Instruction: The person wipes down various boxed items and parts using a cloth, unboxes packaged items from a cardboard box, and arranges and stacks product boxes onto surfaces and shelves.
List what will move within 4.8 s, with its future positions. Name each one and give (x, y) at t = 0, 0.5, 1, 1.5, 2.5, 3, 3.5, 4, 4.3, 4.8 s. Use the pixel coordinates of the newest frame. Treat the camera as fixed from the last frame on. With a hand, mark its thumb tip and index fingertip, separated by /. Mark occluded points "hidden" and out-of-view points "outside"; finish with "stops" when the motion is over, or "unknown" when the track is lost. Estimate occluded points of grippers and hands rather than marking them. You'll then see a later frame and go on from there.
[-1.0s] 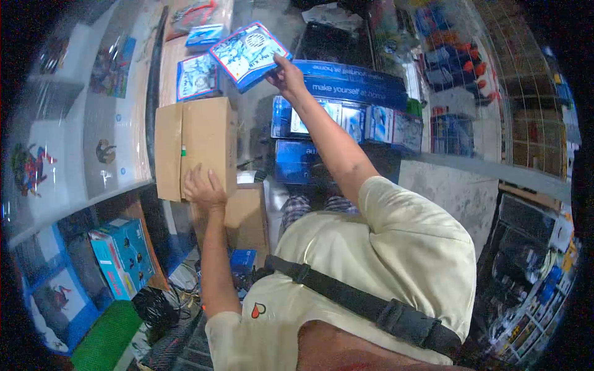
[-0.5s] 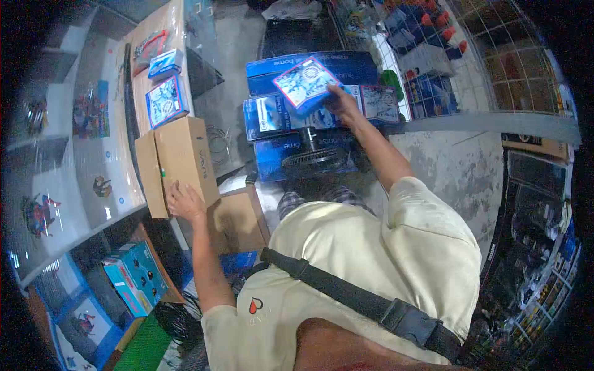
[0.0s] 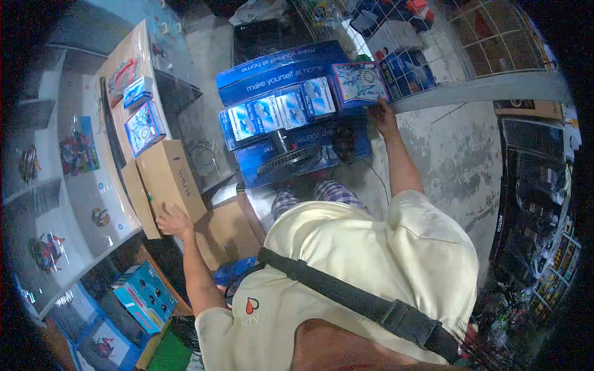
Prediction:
blue and white product box with red border: (145, 128) (145, 128) (145, 128) (145, 128) (145, 128) (145, 128) (145, 128) (144, 130) (151, 117) (173, 97)
small blue light bulb box: (137, 92) (137, 92) (137, 92) (133, 94) (271, 98) (266, 112) stops
right hand: (380, 97)/(374, 101) (364, 98)/(377, 96) (176, 109)/(174, 94) (138, 100)/(130, 78) (263, 108)/(279, 84) (267, 110)/(266, 86) (242, 112)/(245, 92) (142, 129)/(138, 104) (152, 120)/(157, 97) (178, 86)/(191, 73)

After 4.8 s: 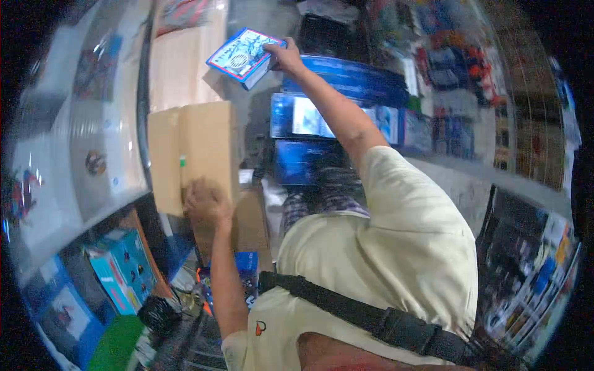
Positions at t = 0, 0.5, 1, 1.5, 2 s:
blue and white product box with red border: (245, 57) (417, 112) (419, 129) stops
dark gray wiping cloth: hidden (389, 169) (389, 169) (374, 166) (394, 221)
left hand: (215, 185)/(203, 177) (211, 184)/(199, 177) (214, 183)/(198, 176) (213, 181)/(197, 175) (295, 199)/(278, 189)
right hand: (266, 48)/(280, 41) (433, 129)/(438, 126) (425, 158)/(433, 159) (372, 162)/(375, 158) (396, 206)/(386, 207)

